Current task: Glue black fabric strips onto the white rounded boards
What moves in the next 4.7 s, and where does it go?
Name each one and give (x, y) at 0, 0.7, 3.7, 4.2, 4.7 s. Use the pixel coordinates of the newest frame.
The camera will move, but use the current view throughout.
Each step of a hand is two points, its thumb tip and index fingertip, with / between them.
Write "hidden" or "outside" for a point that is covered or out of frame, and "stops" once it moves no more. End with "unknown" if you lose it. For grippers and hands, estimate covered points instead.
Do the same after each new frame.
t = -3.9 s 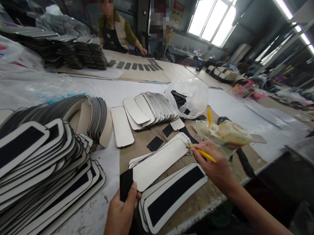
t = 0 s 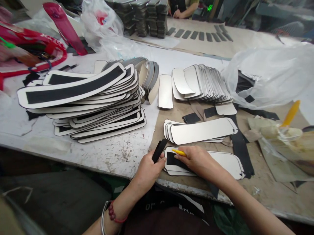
yellow-handled glue brush: (180, 153) hidden hidden hidden outside
bunch of black fabric strips: (159, 151) (162, 148) hidden hidden (177, 140)
white rounded board: (206, 163) hidden hidden hidden (240, 164)
black fabric strip: (196, 170) hidden hidden hidden (237, 163)

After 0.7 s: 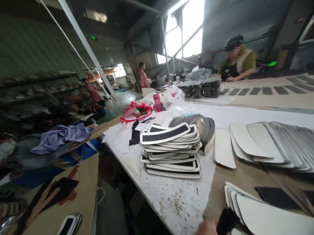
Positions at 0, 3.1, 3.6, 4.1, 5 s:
bunch of black fabric strips: (227, 221) hidden hidden (253, 218) (223, 208)

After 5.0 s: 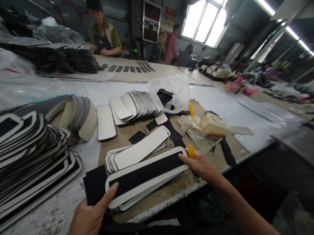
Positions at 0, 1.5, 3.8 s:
yellow-handled glue brush: (191, 152) (190, 157) (150, 140)
bunch of black fabric strips: (96, 185) (97, 196) (101, 167)
white rounded board: (148, 176) (150, 180) (137, 180)
black fabric strip: (148, 176) (150, 180) (137, 181)
left hand: (118, 182)/(113, 182) (112, 192)/(117, 190) (110, 165)/(111, 177)
right hand: (180, 156)/(188, 162) (178, 160)/(185, 165) (153, 128)/(152, 136)

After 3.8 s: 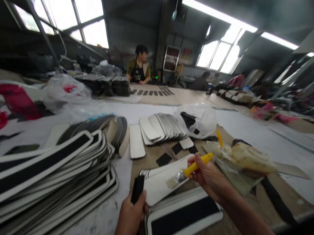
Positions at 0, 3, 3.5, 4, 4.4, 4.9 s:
yellow-handled glue brush: (191, 169) (228, 143) (240, 145) (229, 161) (179, 178) (184, 174)
white rounded board: (169, 180) (189, 163) (189, 163) (170, 179) stops
right hand: (196, 157)/(191, 164) (223, 145)/(224, 144) (232, 142)/(238, 145) (225, 154)/(223, 156) (175, 175)/(176, 177) (180, 172)/(181, 173)

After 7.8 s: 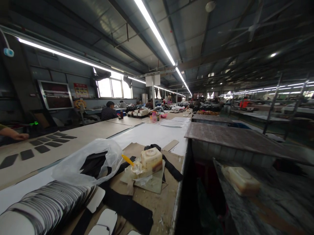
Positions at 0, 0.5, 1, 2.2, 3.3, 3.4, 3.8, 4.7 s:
yellow-handled glue brush: hidden hidden (80, 229) outside outside outside (99, 220) (108, 225)
white rounded board: (103, 225) (103, 225) (103, 225) outside outside outside outside outside

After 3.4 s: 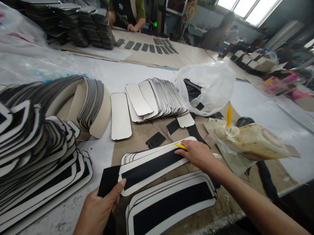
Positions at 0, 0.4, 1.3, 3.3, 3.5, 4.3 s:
yellow-handled glue brush: (182, 147) (196, 142) (222, 168) hidden hidden hidden
bunch of black fabric strips: (109, 181) (106, 183) (96, 201) (87, 200) (112, 174) (109, 178)
white rounded board: (156, 166) (156, 166) (167, 180) outside stops
black fabric strip: (156, 166) (156, 167) (166, 186) outside stops
left hand: (126, 180)/(115, 195) (126, 181)/(113, 198) (119, 199)/(117, 193) (100, 211)/(100, 209) (118, 180)/(119, 163) (119, 183)/(119, 174)
right hand: (177, 150)/(182, 150) (191, 142)/(193, 145) (202, 168)/(214, 177) unknown

